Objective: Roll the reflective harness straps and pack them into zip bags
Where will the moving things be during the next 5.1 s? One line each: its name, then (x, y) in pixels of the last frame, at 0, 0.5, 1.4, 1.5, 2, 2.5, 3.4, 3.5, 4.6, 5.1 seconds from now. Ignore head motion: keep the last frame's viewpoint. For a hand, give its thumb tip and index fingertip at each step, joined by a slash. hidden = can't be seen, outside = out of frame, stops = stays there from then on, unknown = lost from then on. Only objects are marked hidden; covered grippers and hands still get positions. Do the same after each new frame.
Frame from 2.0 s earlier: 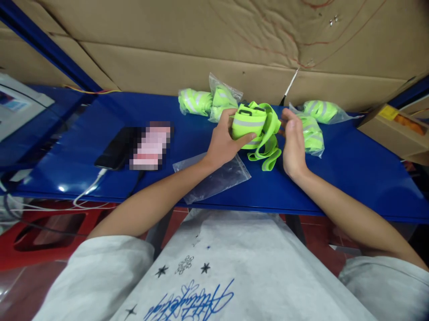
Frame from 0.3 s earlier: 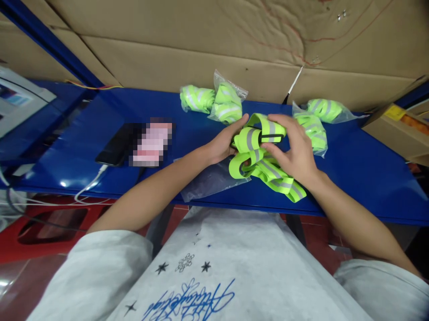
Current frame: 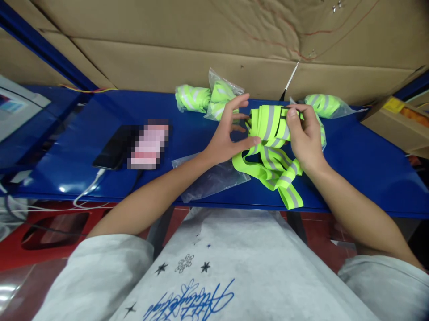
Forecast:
neon green reflective harness: (271, 147) (262, 156) (271, 171) (271, 173) (271, 173) (272, 174) (277, 174) hidden hidden hidden
right hand: (288, 111)/(283, 111) (262, 143)/(268, 105) (267, 137)/(265, 117) (264, 142)/(262, 118) (255, 147)/(255, 120) (260, 141)/(256, 122) unknown

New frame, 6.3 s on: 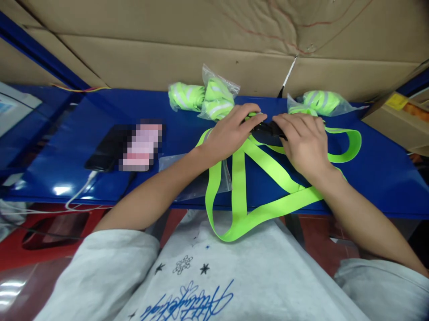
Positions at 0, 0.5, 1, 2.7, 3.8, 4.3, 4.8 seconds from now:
neon green reflective harness: (263, 165) (264, 165) (257, 159) (258, 158) (261, 151) (263, 131) (254, 129)
left hand: (247, 125)/(267, 116) (254, 125)/(272, 111) (250, 124)/(261, 106) unknown
right hand: (282, 133)/(272, 118) (277, 132)/(269, 115) (285, 135)/(265, 100) (278, 114)/(291, 81) (285, 120)/(297, 73) (293, 87)/(324, 9) (249, 107)/(249, 73)

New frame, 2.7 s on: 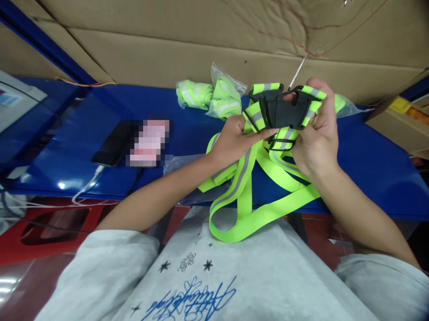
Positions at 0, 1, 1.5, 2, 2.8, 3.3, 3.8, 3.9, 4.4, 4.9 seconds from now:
neon green reflective harness: (267, 156) (274, 148) (279, 129) (266, 127) (266, 155) (267, 157) (268, 149) (270, 152) (271, 152) (280, 141)
right hand: (290, 113)/(303, 82) (303, 118)/(315, 73) (314, 86)/(352, 13) (265, 105)/(263, 73) (289, 131)/(269, 113) (271, 131)/(268, 109) (277, 132)/(277, 99) (266, 136)/(269, 106) (271, 128)/(276, 104) (284, 121)/(295, 96)

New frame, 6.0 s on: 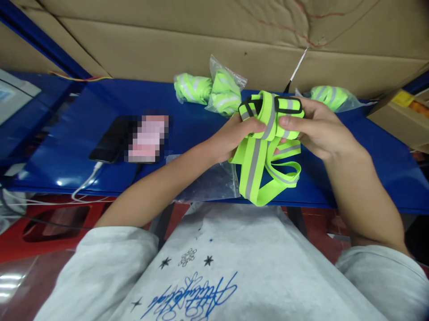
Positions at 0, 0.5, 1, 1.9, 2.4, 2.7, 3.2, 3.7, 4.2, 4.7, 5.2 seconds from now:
neon green reflective harness: (269, 134) (271, 127) (282, 117) (269, 123) (270, 126) (271, 124) (261, 127) (272, 126) (286, 113) (273, 117) (255, 109)
left hand: (274, 125)/(282, 125) (284, 139)/(282, 131) (289, 148)/(292, 146) (283, 129)/(286, 126) (279, 147)/(286, 145) (276, 128)/(282, 132) (279, 129)/(281, 126) (285, 153)/(279, 123) (290, 150)/(289, 144) (292, 139)/(288, 140) unknown
right hand: (274, 127)/(269, 112) (271, 128)/(287, 97) (294, 122)/(311, 82) (269, 142)/(271, 111) (278, 132)/(279, 103) (288, 127)/(273, 107) (283, 144)/(265, 105) (269, 130)/(271, 110) (285, 122)/(300, 80) (284, 125)/(289, 88) (266, 136)/(250, 117)

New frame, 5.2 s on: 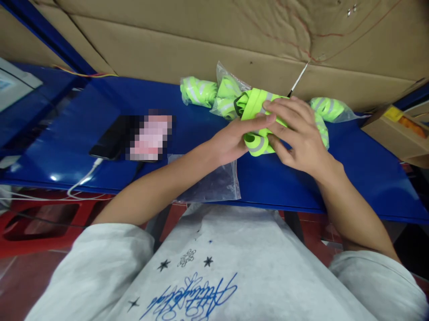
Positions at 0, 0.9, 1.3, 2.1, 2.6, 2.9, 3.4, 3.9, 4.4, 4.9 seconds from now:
neon green reflective harness: (260, 116) (279, 109) (261, 113) (266, 132) (275, 129) (282, 138) (285, 136) (275, 147) (270, 150) (268, 162)
clear plastic zip bag: (208, 180) (208, 180) (208, 180) (208, 180) (208, 180) (208, 180) (237, 163) (230, 144) (224, 149) (220, 155)
right hand: (269, 142)/(256, 123) (284, 122)/(292, 100) (259, 146)/(254, 137) (256, 137)/(265, 126) (268, 135)/(280, 128) (279, 133)/(285, 138) (288, 126)/(286, 129) (270, 143)/(278, 143) (264, 153)/(272, 146) (262, 158)/(274, 158)

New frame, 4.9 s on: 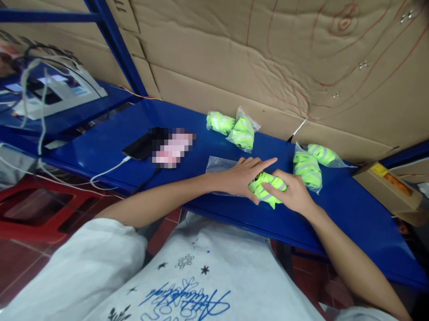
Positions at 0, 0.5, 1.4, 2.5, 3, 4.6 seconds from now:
neon green reflective harness: (267, 188) (266, 190) (264, 192) (262, 185) (234, 173) (242, 166)
clear plastic zip bag: (228, 174) (226, 177) (225, 177) (228, 171) (233, 174) (250, 159)
left hand: (259, 202)/(276, 159) (269, 206)/(281, 159) (257, 213)/(277, 168) (257, 191)/(281, 163) (270, 180)/(299, 169) (263, 134)/(255, 135)
right hand: (263, 183)/(273, 186) (260, 185)/(261, 181) (262, 179)/(270, 174) (263, 177)/(268, 171) (265, 192)/(252, 184) (276, 169)/(278, 174)

